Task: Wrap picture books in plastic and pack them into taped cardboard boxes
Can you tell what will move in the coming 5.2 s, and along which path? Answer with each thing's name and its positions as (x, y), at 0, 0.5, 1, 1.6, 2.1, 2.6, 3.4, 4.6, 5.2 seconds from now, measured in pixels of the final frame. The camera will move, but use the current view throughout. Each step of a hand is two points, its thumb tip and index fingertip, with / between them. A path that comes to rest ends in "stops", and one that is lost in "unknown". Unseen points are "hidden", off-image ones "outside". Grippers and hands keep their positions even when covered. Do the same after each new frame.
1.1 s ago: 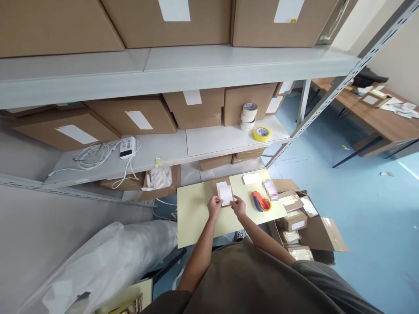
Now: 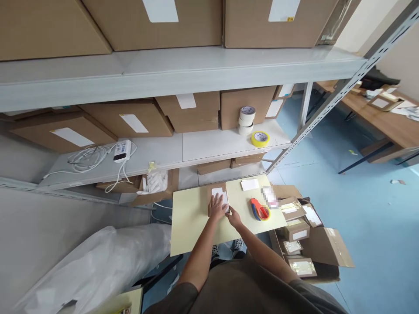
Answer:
white shipping label: (222, 200) (203, 201) (235, 190) (333, 232) hidden hidden hidden hidden hidden
small flat taped cardboard box: (217, 197) (203, 201) (233, 189) (313, 224) (299, 209) (291, 210) stops
orange and blue tape dispenser: (259, 209) (259, 209) (259, 209) (259, 209) (259, 209) (259, 209) (259, 209) (258, 206) (241, 186)
left hand: (226, 205)/(223, 195) (202, 208)/(195, 199) (231, 200)/(224, 184) (326, 237)/(321, 218) (323, 224)/(314, 209) (300, 204)/(295, 194) (224, 188)/(223, 182) (246, 219)/(246, 216) (227, 184)/(226, 175)

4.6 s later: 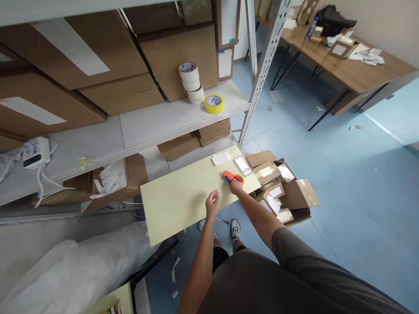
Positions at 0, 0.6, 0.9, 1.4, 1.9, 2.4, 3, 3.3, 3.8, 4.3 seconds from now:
orange and blue tape dispenser: (233, 179) (200, 162) (180, 163) (169, 148) (173, 123) (173, 121) (179, 120) stops
left hand: (218, 194)/(218, 190) (177, 163)/(176, 153) (151, 157)/(157, 159) (124, 143)/(132, 143) (125, 147)/(91, 135) (130, 179)/(119, 171) (125, 228)/(117, 220) (103, 276)/(93, 270) outside outside
right hand: (229, 185)/(229, 180) (205, 171)/(203, 168) (184, 173)/(182, 167) (174, 158)/(169, 149) (179, 130)/(172, 120) (174, 125)/(168, 115) (146, 194)/(143, 188) (133, 224)/(131, 217) outside outside

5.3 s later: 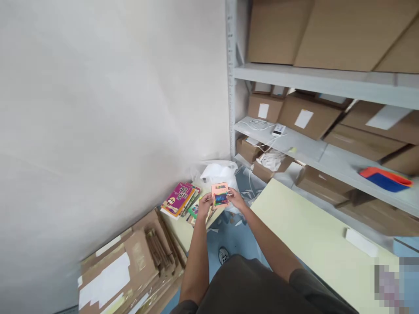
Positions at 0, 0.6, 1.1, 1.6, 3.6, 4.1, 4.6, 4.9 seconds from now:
small peach-pink picture book: (220, 194) (326, 201) (347, 201) (332, 188) (291, 203) (274, 184) stops
left hand: (215, 197)/(215, 195) (318, 203)/(312, 192) (346, 207)/(347, 199) (324, 185)/(325, 180) (289, 208)/(287, 204) (270, 186)/(269, 184) (297, 186)/(296, 182) (337, 187)/(335, 178)
right hand: (225, 197)/(224, 188) (343, 212)/(339, 203) (360, 210)/(356, 203) (345, 195)/(342, 192) (296, 206)/(295, 207) (279, 189)/(279, 188) (321, 201)/(324, 196) (360, 202)/(364, 193)

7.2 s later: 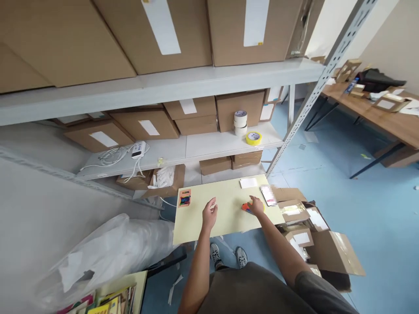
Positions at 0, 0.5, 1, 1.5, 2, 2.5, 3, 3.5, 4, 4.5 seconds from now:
translucent white wrapping sheet: hidden hidden hidden (87, 269) outside (69, 262) (156, 215) (206, 206) (208, 213) (212, 211)
left hand: (217, 204)/(216, 198) (166, 240)/(160, 234) (79, 302)/(70, 298) outside/(57, 310) outside (71, 274)/(73, 261) (157, 234)/(161, 229) (200, 220)/(202, 220) (208, 232)/(203, 220) (220, 226)/(217, 214)
right hand: (248, 202)/(248, 196) (200, 207)/(198, 200) (115, 260)/(107, 250) (89, 266)/(90, 264) outside (86, 243)/(89, 242) (194, 203)/(189, 202) (233, 194)/(235, 197) (242, 197)/(245, 195) (254, 209)/(257, 208)

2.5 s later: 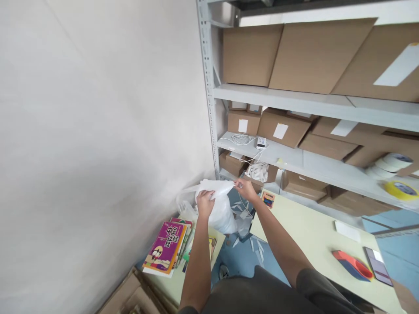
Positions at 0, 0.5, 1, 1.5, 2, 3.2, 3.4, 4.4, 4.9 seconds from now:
orange and blue tape dispenser: (353, 266) (353, 266) (353, 266) (353, 266) (352, 258) (357, 261) stops
small peach-pink picture book: (268, 199) (268, 199) (268, 199) (268, 199) (268, 199) (268, 196) (267, 197) (269, 214) (270, 214)
translucent white wrapping sheet: (215, 189) (264, 196) (296, 218) (285, 224) (287, 224) (294, 227) (294, 227) (295, 232) (295, 228)
left hand: (212, 198)/(215, 191) (259, 211)/(260, 209) (287, 226)/(288, 227) (283, 241)/(279, 227) (297, 245)/(294, 232) (273, 209)/(270, 201) (262, 201)/(261, 198) (263, 216)/(261, 212) (265, 217)/(265, 218)
right hand: (235, 185)/(235, 186) (309, 209)/(303, 205) (342, 226)/(341, 231) (340, 236)/(341, 236) (347, 259)/(350, 261) (284, 212)/(283, 207) (270, 204)/(269, 199) (277, 217)/(278, 215) unknown

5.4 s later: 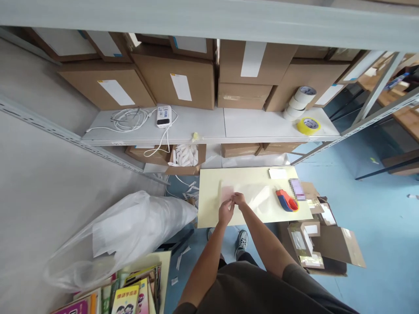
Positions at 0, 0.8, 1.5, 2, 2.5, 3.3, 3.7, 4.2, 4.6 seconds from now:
small peach-pink picture book: (227, 194) (227, 195) (237, 194) (231, 196) (241, 192) (242, 190) (243, 191) (212, 182) (207, 183)
translucent white wrapping sheet: (244, 196) (242, 196) (243, 195) (236, 196) (240, 193) (241, 191) (242, 192) (212, 182) (208, 183)
left hand: (232, 203)/(234, 199) (222, 200)/(220, 197) (244, 204)/(241, 196) (226, 198)/(226, 196) (246, 201)/(245, 196) (242, 191)/(243, 192) (241, 194)/(241, 192) (210, 186)/(210, 183) unknown
right hand: (229, 194)/(230, 197) (232, 201)/(230, 197) (251, 194)/(246, 193) (237, 193)/(233, 194) (254, 192)/(249, 191) (257, 184)/(247, 185) (253, 190)/(248, 191) (222, 181)/(218, 182) (216, 185)/(216, 182)

